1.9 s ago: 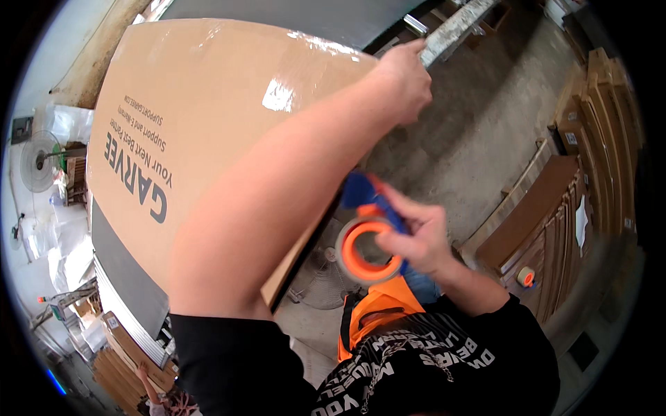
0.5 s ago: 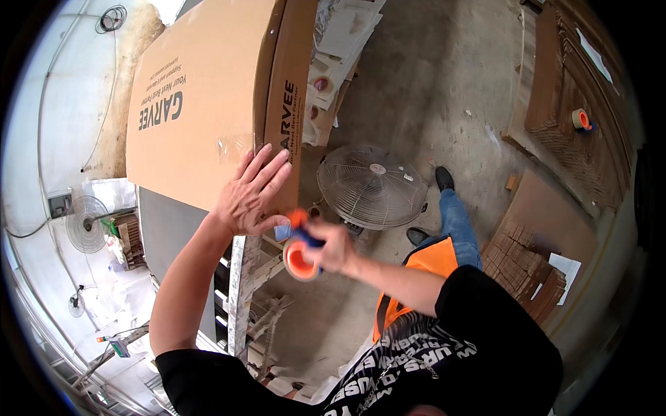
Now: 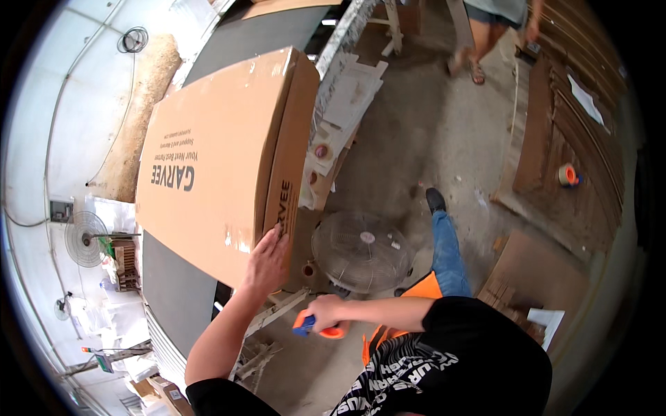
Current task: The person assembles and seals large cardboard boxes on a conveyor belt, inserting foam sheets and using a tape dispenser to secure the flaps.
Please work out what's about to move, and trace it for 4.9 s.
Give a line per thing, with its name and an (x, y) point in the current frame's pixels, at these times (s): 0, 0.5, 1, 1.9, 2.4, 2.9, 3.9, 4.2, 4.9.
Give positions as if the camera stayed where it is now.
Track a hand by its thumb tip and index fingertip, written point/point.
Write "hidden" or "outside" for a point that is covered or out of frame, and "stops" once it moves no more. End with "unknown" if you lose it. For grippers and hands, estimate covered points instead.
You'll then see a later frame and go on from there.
orange and blue tape dispenser: (317, 326) (412, 148) (349, 71) (328, 206) (437, 55) outside outside outside hidden
taped GARVEE cardboard box: (224, 172) (218, 143) (219, 120) (218, 110) (206, 150) hidden hidden hidden hidden
left hand: (287, 269)/(284, 241) (307, 122)/(312, 94) (294, 70)/(276, 72) (296, 99)/(290, 108) (285, 150)/(274, 154) (438, 12)/outside outside outside outside
right hand: (320, 330)/(308, 322) (413, 142)/(415, 129) (343, 63)/(332, 59) (347, 202)/(334, 206) (437, 52)/(434, 43) outside/(464, 1) outside outside outside

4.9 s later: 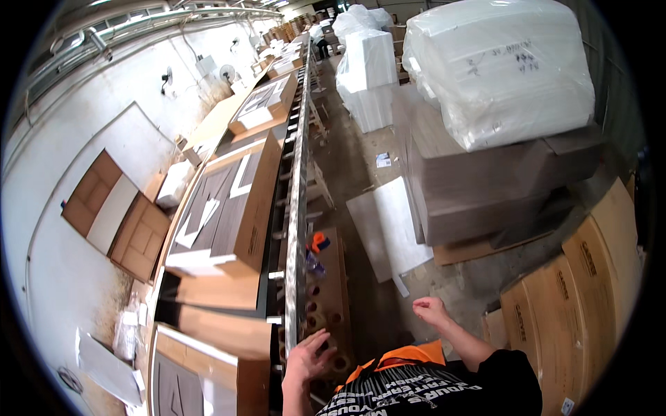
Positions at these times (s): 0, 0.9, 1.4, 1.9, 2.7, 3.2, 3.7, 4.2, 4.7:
white foam sheet: hidden hidden hidden hidden (354, 42) (351, 48) (318, 38) (294, 60) (284, 71)
left hand: (333, 350)/(326, 334) (346, 134)/(348, 129) (321, 118)/(319, 120) (325, 94)/(323, 94) (334, 86)/(332, 88) (343, 85)/(343, 87) (294, 65)/(284, 65) (286, 68)/(280, 81) (305, 78)/(291, 95)
right hand: (413, 308)/(411, 305) (385, 151)/(385, 152) (340, 96)/(340, 95) (342, 63)/(344, 55) (354, 49)/(361, 43) (351, 40)/(355, 31) (336, 21)/(333, 17) (315, 52)/(308, 57) (291, 57)/(280, 61)

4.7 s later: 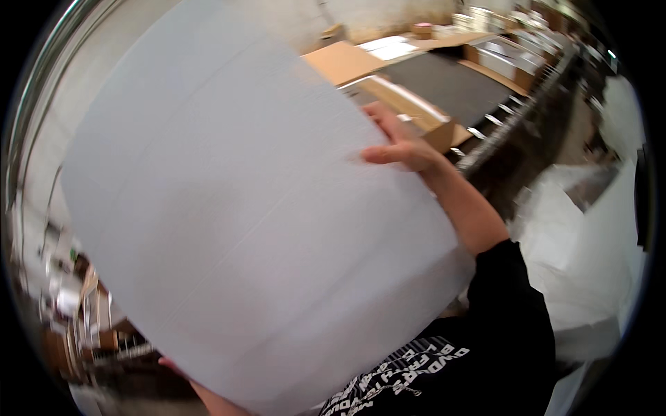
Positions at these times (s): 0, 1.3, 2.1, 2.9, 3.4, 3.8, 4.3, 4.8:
white foam sheet: (260, 218) (194, 314) (156, 380) hidden (105, 397) (99, 392) (89, 387) hidden
white foam sheet: hidden hidden hidden (120, 279) (139, 275) stops
left hand: (160, 362)/(170, 325) outside/(204, 413) outside unknown

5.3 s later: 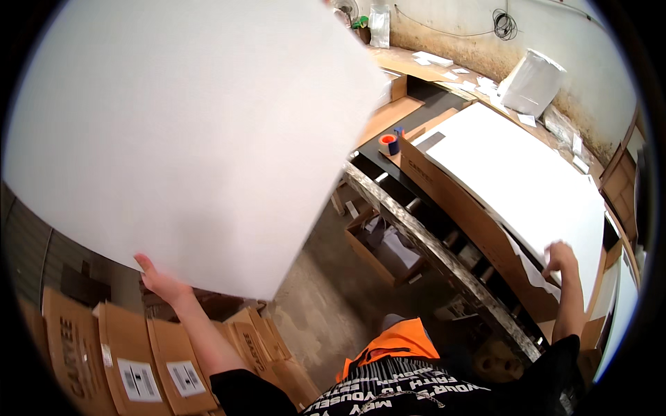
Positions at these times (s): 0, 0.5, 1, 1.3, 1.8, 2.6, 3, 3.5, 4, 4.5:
white foam sheet: (187, 135) (250, 133) (301, 108) (254, 98) (323, 82) (328, 84) (336, 91) (341, 97) stops
white foam sheet: (520, 182) (509, 162) (509, 162) (509, 162) hidden hidden hidden hidden hidden hidden
white foam sheet: hidden hidden hidden (507, 104) (501, 161) stops
left hand: (136, 254)/(145, 239) (169, 224)/(181, 210) (197, 148)/(208, 148) (213, 117)/(221, 119) (284, 81)/(284, 88) (275, 86)/(271, 86) (281, 87)/(277, 90) (279, 90)/(276, 90) (286, 85)/(286, 81) (297, 97)/(302, 90)
right hand: (544, 261)/(547, 238) (358, 146)/(369, 141) (373, 115)/(394, 114) (512, 174)/(516, 190) (424, 102)/(435, 84) (354, 129)/(371, 125) (341, 120)/(344, 127) (323, 116)/(342, 116) (319, 112)/(343, 107) (313, 106)/(335, 106)

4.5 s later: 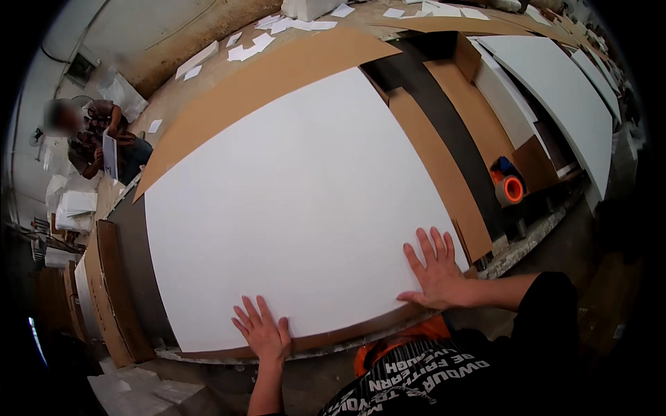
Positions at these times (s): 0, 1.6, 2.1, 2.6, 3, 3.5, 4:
orange and blue tape dispenser: (507, 184) (507, 184) (507, 184) (507, 184) (507, 184) (507, 184) (476, 227)
GARVEE cardboard box of wood panels: (297, 218) (263, 226) (303, 217) (290, 230) (283, 237) (293, 217) (291, 221)
white foam sheet: (297, 218) (219, 332) hidden hidden hidden hidden hidden
left hand: (283, 319)/(258, 302) (328, 313)/(307, 294) (289, 349)/(279, 313) (288, 326)/(289, 303) (321, 336)/(337, 301) (312, 341)/(327, 308) (308, 345)/(323, 317)
right hand: (400, 296)/(407, 245) (407, 295)/(405, 259) (395, 307)/(392, 272) (399, 309)/(403, 293) (385, 315)/(391, 308) (384, 302)/(389, 303) (484, 224)/(491, 209)

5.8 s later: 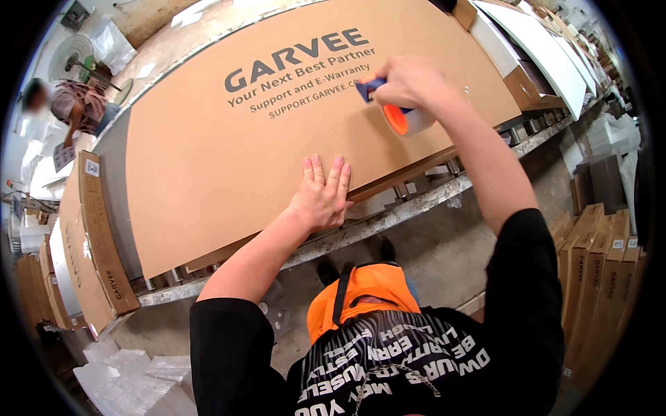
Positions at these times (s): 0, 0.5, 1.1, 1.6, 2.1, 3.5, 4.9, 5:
orange and blue tape dispenser: (398, 109) (372, 228) (379, 163) (365, 227) (312, 274) (158, 335) (197, 277) (196, 276)
left hand: (347, 203)/(344, 167) (345, 215)/(343, 179) (327, 214)/(326, 181) (322, 217)/(319, 183) (211, 269)/(190, 235) (184, 292)/(200, 293) (161, 279)/(132, 300) (163, 281)/(140, 284)
right hand: (391, 96)/(389, 80) (384, 228)/(386, 216) (386, 158)/(392, 147) (380, 243)/(376, 221) (348, 267)/(344, 235) (223, 323)/(190, 318) (262, 272)/(230, 260) (259, 275)/(232, 259)

